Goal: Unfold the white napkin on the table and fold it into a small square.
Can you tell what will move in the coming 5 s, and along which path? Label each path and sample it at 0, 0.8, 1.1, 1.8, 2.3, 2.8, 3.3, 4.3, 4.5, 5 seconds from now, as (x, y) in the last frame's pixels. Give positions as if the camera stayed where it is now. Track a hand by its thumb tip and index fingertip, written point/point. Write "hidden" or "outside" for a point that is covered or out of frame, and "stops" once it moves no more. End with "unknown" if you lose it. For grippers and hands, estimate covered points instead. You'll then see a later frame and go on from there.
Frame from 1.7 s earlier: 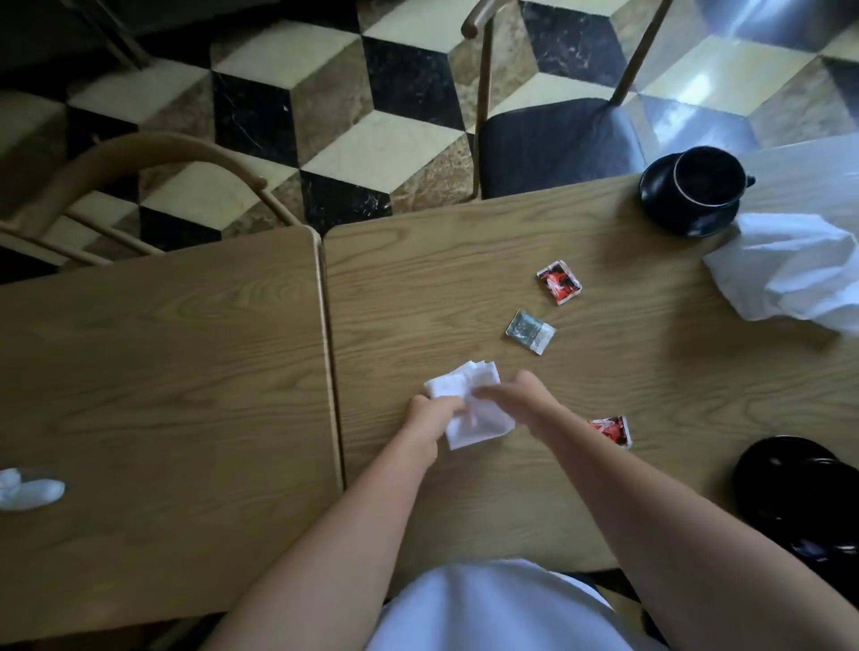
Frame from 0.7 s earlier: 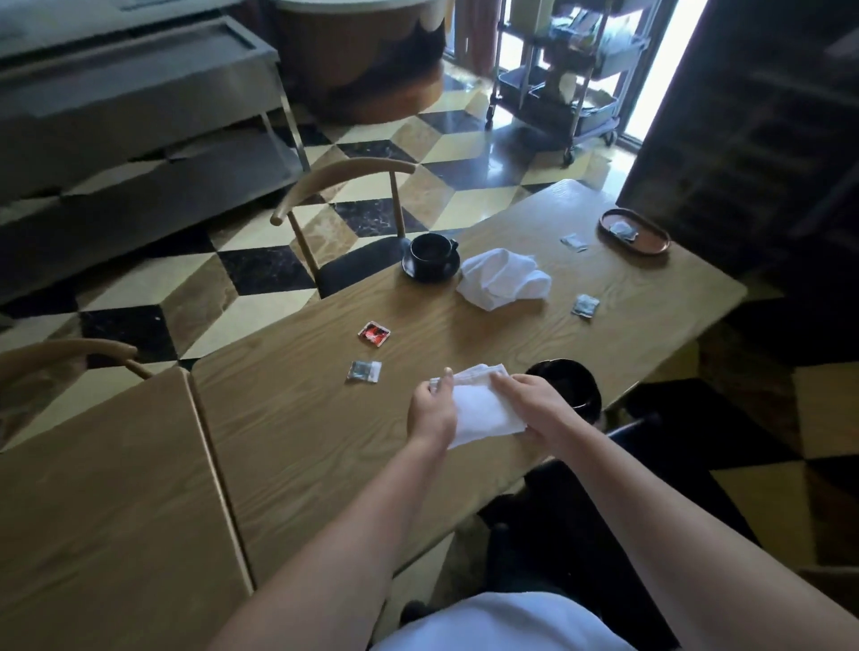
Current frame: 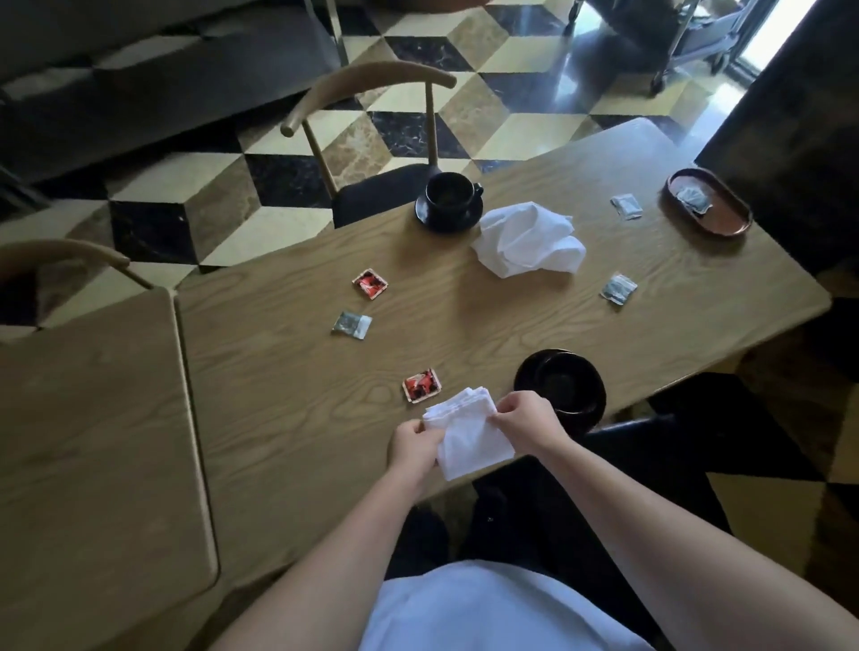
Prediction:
white cloth napkin: (529, 240) (529, 240) (529, 240) (527, 229) (362, 257) (245, 373) (281, 427) (287, 444) (295, 440) (188, 276)
left hand: (440, 443)/(446, 440) (435, 391)/(423, 401) (481, 291)/(478, 295) (508, 237)/(508, 241) (297, 260)/(303, 260) (184, 402)/(186, 405) (263, 446)/(241, 452) (222, 514)/(223, 505) (228, 521)/(234, 517) outside
right hand: (501, 419)/(504, 430) (492, 406)/(499, 413) (510, 300)/(511, 310) (533, 241)/(533, 246) (363, 215)/(360, 214) (272, 357)/(271, 355) (326, 440)/(330, 448) (368, 454)/(381, 463) (388, 479)/(387, 484) (223, 160)/(216, 152)

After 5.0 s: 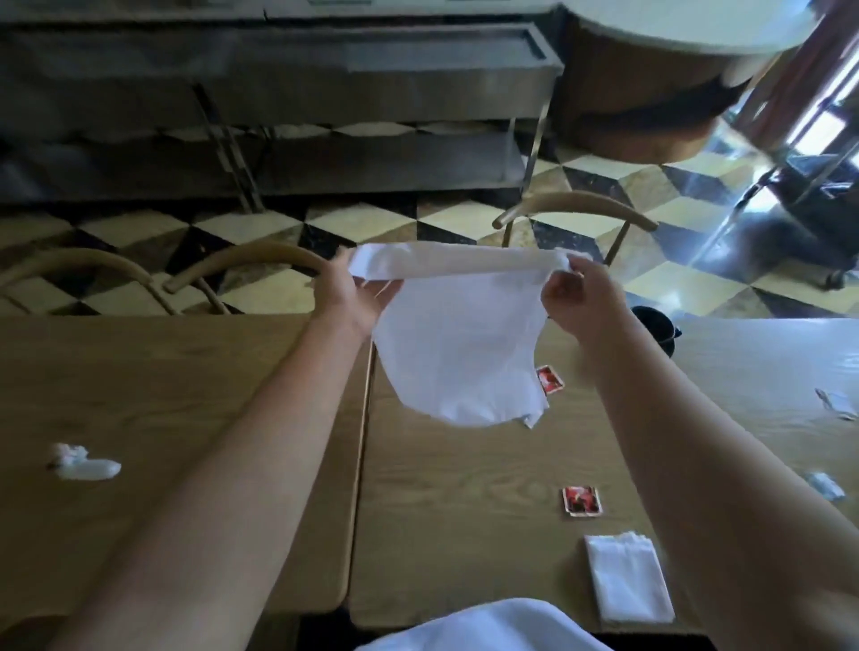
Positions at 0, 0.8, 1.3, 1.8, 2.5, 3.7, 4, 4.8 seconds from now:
white cloth napkin: (460, 329) (436, 444) (431, 459) (438, 412) (440, 405) stops
left hand: (360, 251)/(381, 248) (347, 537)/(346, 548) (321, 536)/(304, 527) (342, 398)/(341, 404) (350, 379)/(348, 381) (376, 462)/(390, 455) (344, 461)/(358, 453) (511, 448)/(512, 444)
right hand: (554, 261)/(559, 256) (557, 520)/(569, 522) (553, 543)/(569, 544) (537, 405)/(539, 408) (526, 385)/(530, 389) (496, 471)/(482, 464) (534, 466)/(522, 466) (499, 384)/(500, 383)

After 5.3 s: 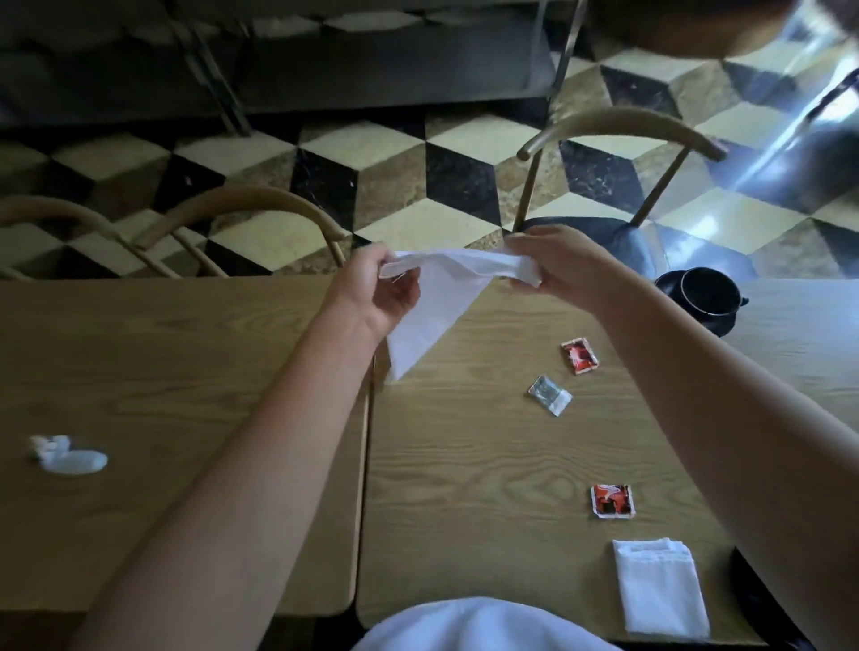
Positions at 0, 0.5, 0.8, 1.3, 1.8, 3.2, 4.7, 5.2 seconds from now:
white cloth napkin: (440, 293) (463, 391) (467, 469) (465, 430) (466, 395) (463, 396) (466, 489) (465, 473)
left hand: (399, 266)/(400, 261) (407, 441)/(400, 435) (411, 577)/(395, 571) (401, 479)/(408, 471) (410, 362)/(409, 365) (410, 448)/(409, 453) (400, 511)/(408, 509) (405, 455)/(401, 458)
right hand: (504, 248)/(501, 255) (524, 441)/(525, 439) (534, 567)/(541, 573) (542, 469)/(533, 464) (517, 361)/(524, 375) (526, 455)/(517, 454) (527, 503)/(522, 508) (521, 452)/(528, 466)

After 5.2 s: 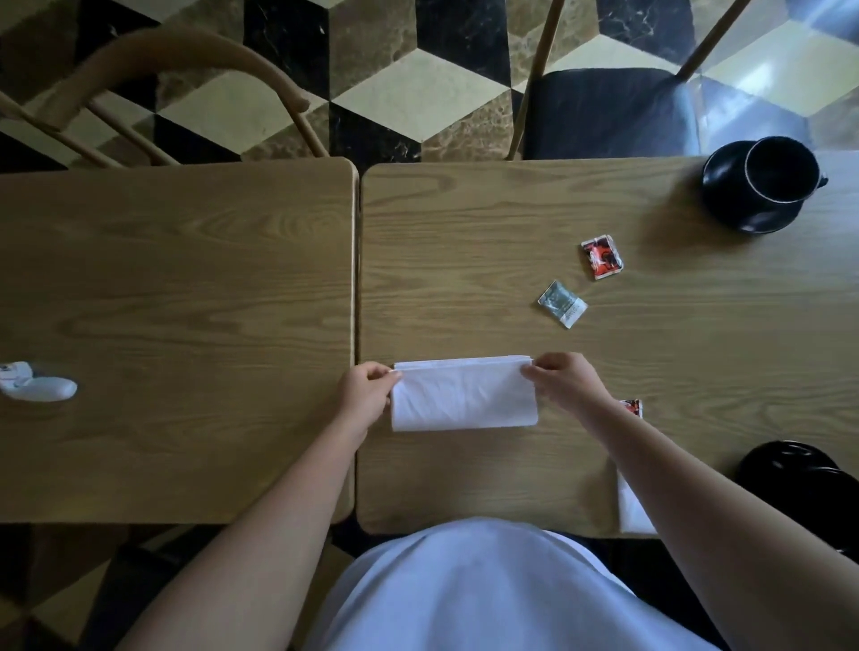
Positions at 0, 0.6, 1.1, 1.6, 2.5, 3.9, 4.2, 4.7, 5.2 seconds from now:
white cloth napkin: (464, 393) (464, 388) (464, 394) (462, 398) (447, 392) (459, 394) (460, 387) (455, 369) (454, 373)
left hand: (398, 375)/(394, 379) (442, 418)/(441, 419) (419, 421)/(415, 427) (434, 427)/(455, 430) (466, 401)/(475, 380) (420, 389)/(425, 391) (450, 385)/(439, 382) (462, 397)/(460, 388) (456, 383)/(449, 357)
right hand: (526, 371)/(533, 386) (489, 414)/(485, 410) (517, 426)/(506, 428) (490, 378)/(496, 352) (467, 370)/(488, 382) (489, 385)/(487, 401) (480, 381)/(493, 392) (466, 414)/(471, 388) (456, 413)/(470, 364)

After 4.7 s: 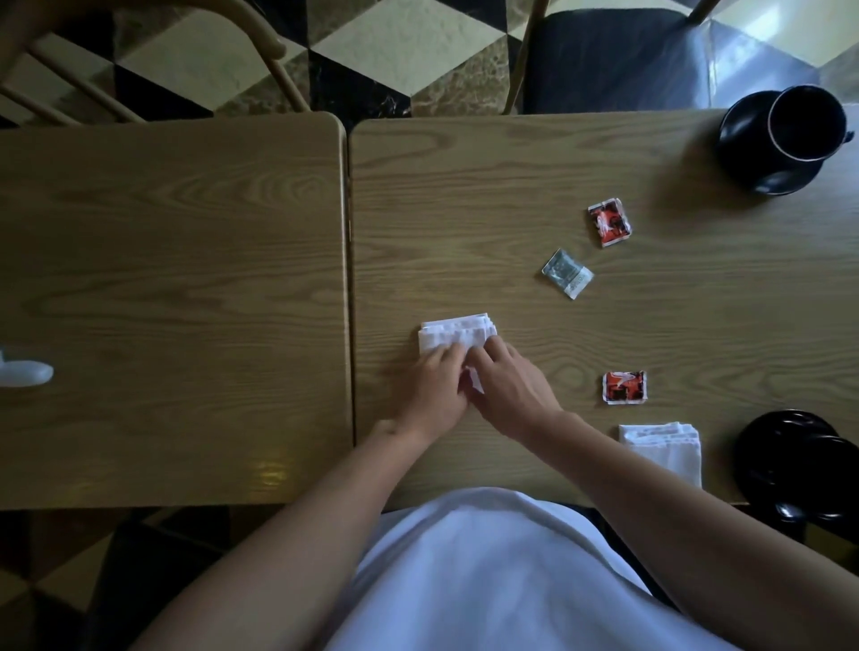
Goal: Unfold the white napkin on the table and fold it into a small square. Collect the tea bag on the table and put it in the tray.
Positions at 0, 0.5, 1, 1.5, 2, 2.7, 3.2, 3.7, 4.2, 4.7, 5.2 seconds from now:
white cloth napkin: (458, 346) (455, 350) (459, 358) (594, 335) outside outside outside outside stops
left hand: (464, 373)/(462, 365) (456, 358)/(449, 331) (436, 372)/(429, 383) (573, 347)/(589, 323) outside outside outside (833, 197)/(842, 191) (784, 256)/(784, 253) (560, 320)/(564, 311) (583, 271)/(584, 264)
right hand: (468, 391)/(472, 364) (457, 390)/(470, 339) (478, 372)/(505, 379) (604, 360)/(602, 354) outside outside outside outside (831, 241)/(839, 240) (641, 375)/(652, 373) (646, 390)/(634, 373)

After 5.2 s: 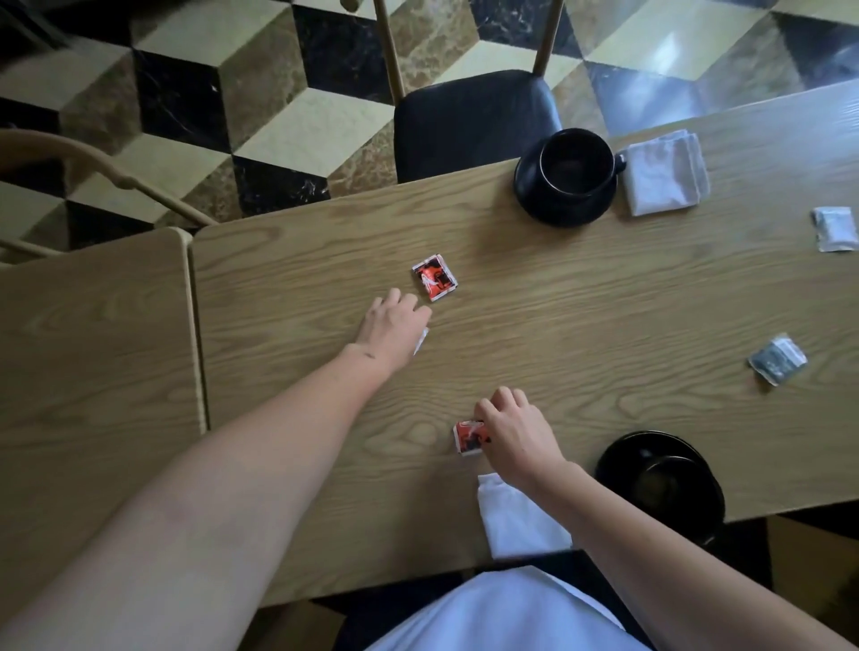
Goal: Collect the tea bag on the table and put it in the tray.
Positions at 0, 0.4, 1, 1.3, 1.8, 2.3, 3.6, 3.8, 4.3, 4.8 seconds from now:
red tea packet: (472, 436) (472, 441) (439, 354) (417, 347) (401, 349) (462, 352) (684, 410) (741, 546) outside outside
red tea packet: (435, 278) (435, 278) (435, 278) (435, 278) (433, 277) (465, 355) (708, 419) (769, 576) outside outside
gray-green tea bag: (411, 336) (406, 339) (421, 358) (404, 344) (386, 346) hidden hidden hidden hidden hidden
gray-green tea bag: (777, 360) (777, 360) (777, 360) (777, 360) (777, 360) (777, 360) (764, 418) (794, 609) outside outside
left hand: (411, 327)/(415, 319) (404, 336)/(402, 325) (428, 344)/(432, 343) (412, 343)/(409, 335) (386, 343)/(390, 334) (455, 325)/(452, 332) (716, 415)/(695, 397) (808, 585)/(767, 548) outside outside
right hand: (496, 433)/(485, 417) (492, 431)/(485, 423) (438, 353)/(448, 355) (455, 298)/(462, 300) (428, 268)/(445, 274) (461, 346)/(473, 358) (766, 422)/(766, 425) (798, 620)/(783, 604) outside outside

